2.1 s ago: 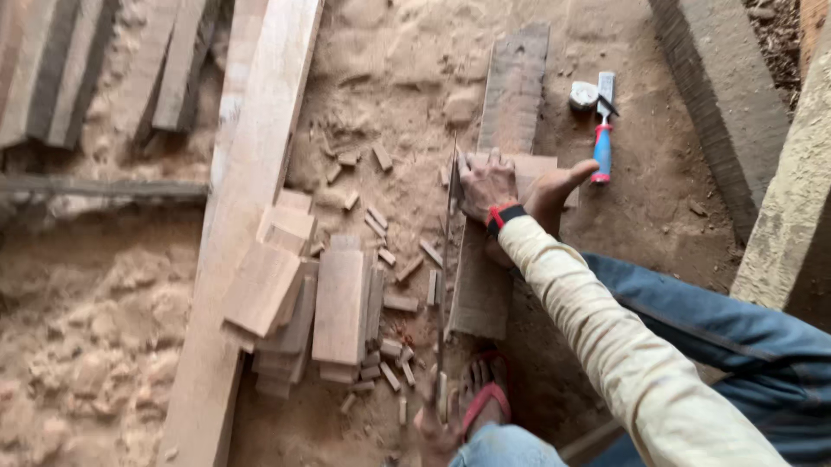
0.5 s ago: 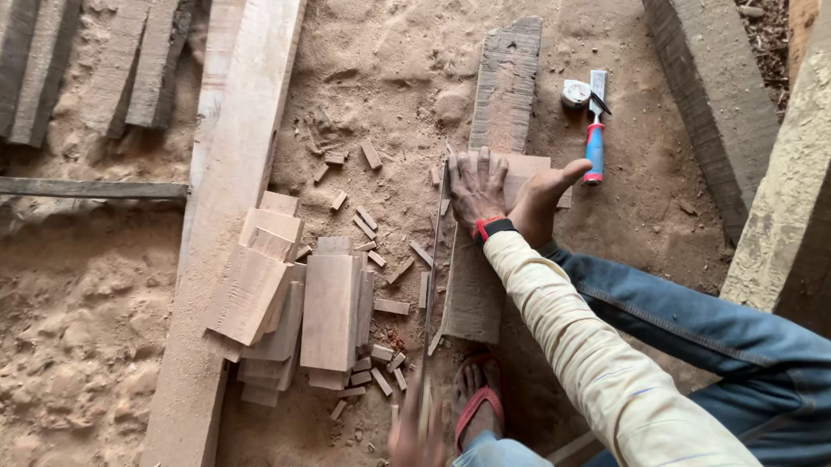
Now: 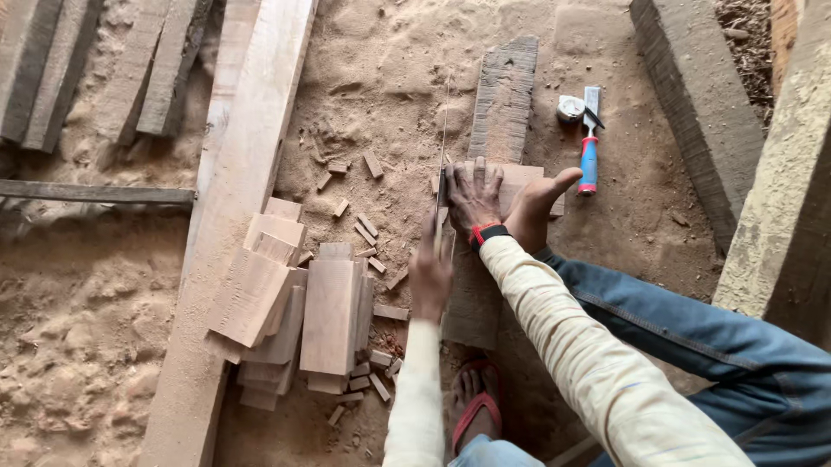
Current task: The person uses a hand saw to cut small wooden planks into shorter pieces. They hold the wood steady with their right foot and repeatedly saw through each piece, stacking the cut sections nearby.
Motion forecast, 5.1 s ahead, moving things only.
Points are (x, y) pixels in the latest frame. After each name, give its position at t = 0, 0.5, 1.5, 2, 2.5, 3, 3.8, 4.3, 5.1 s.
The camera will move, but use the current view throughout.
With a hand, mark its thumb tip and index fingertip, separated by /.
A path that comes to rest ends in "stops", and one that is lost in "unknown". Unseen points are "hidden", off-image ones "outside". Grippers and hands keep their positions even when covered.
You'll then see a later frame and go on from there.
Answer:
hand saw: (443, 182) (437, 209) (434, 268) (442, 171) (436, 221) (434, 321) (431, 270) (442, 177) (435, 229)
left hand: (449, 248)/(432, 214) (446, 280)/(426, 249) (443, 362)/(425, 333) (451, 243)/(433, 213) (444, 314)/(428, 284) (444, 400)/(421, 370) (443, 342)/(426, 312) (452, 246)/(432, 213) (447, 304)/(426, 270)

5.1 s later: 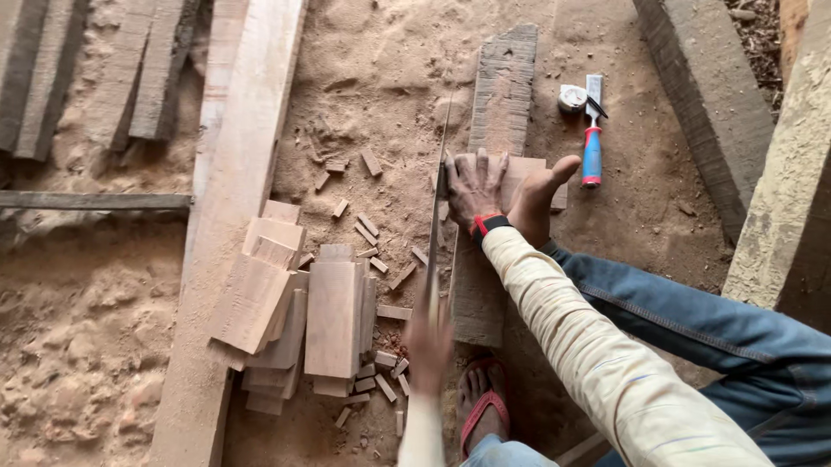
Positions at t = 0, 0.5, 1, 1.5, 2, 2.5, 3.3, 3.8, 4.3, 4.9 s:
hand saw: (436, 227) (441, 179) (431, 266) (431, 310) (435, 225) (441, 183) (439, 211) (440, 184) (440, 249) (421, 305)
left hand: (450, 303)/(428, 269) (446, 249)/(434, 219) (438, 361)/(420, 330) (443, 404)/(427, 373) (446, 312)/(425, 275) (449, 243)/(432, 209) (450, 304)/(432, 270) (450, 269)/(431, 237) (452, 344)/(432, 313) (436, 424)/(414, 391)

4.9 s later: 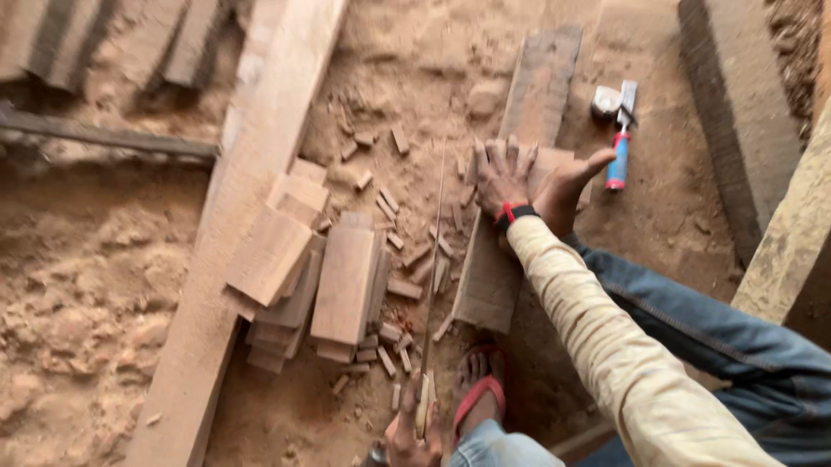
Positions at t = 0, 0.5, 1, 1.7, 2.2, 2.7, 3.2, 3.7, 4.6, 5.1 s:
hand saw: (432, 285) (420, 278) (399, 275) (429, 269) (453, 249) (459, 239) (459, 231) (462, 206) (468, 182) (468, 173)
short wooden plank with tenon ends: (532, 173) (526, 152) (532, 147) (529, 175) (527, 176) (528, 182) (530, 183) (525, 183) stops
left hand: (432, 401)/(415, 366) (425, 381)/(403, 352) (421, 378)/(394, 353) (441, 372)/(420, 343) (452, 342)/(434, 311) (456, 338)/(440, 310) (452, 329)/(437, 302) (462, 281)/(447, 250) (469, 249)/(457, 217) (465, 243)/(451, 213)
right hand: (481, 186)/(479, 140) (481, 158)/(484, 115) (571, 108)/(578, 119) (608, 138)/(632, 123) (470, 195)/(486, 138) (472, 201)/(489, 150) (471, 204)/(478, 154) (472, 201)/(471, 156) (463, 203)/(467, 156) (476, 191)/(465, 150)

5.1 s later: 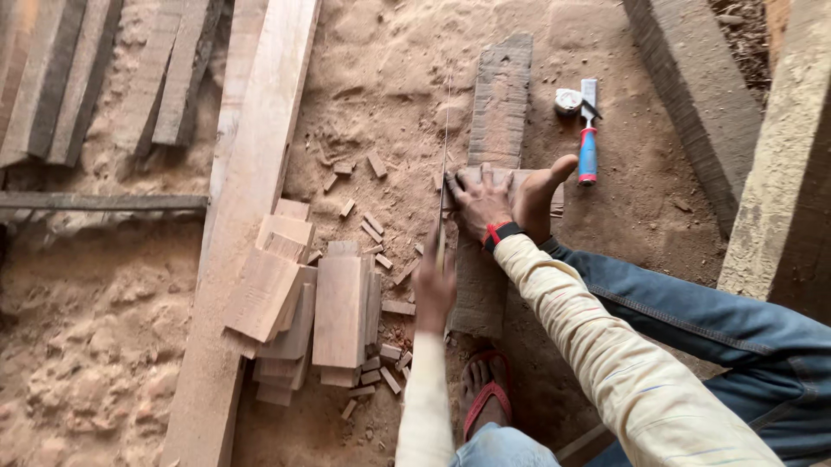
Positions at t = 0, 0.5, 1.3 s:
hand saw: (444, 188) (434, 284) (437, 230)
left hand: (451, 256)/(434, 229) (442, 390)/(421, 357) (443, 301)/(425, 276)
right hand: (459, 203)/(441, 166) (446, 225)/(448, 174) (456, 195)/(444, 168)

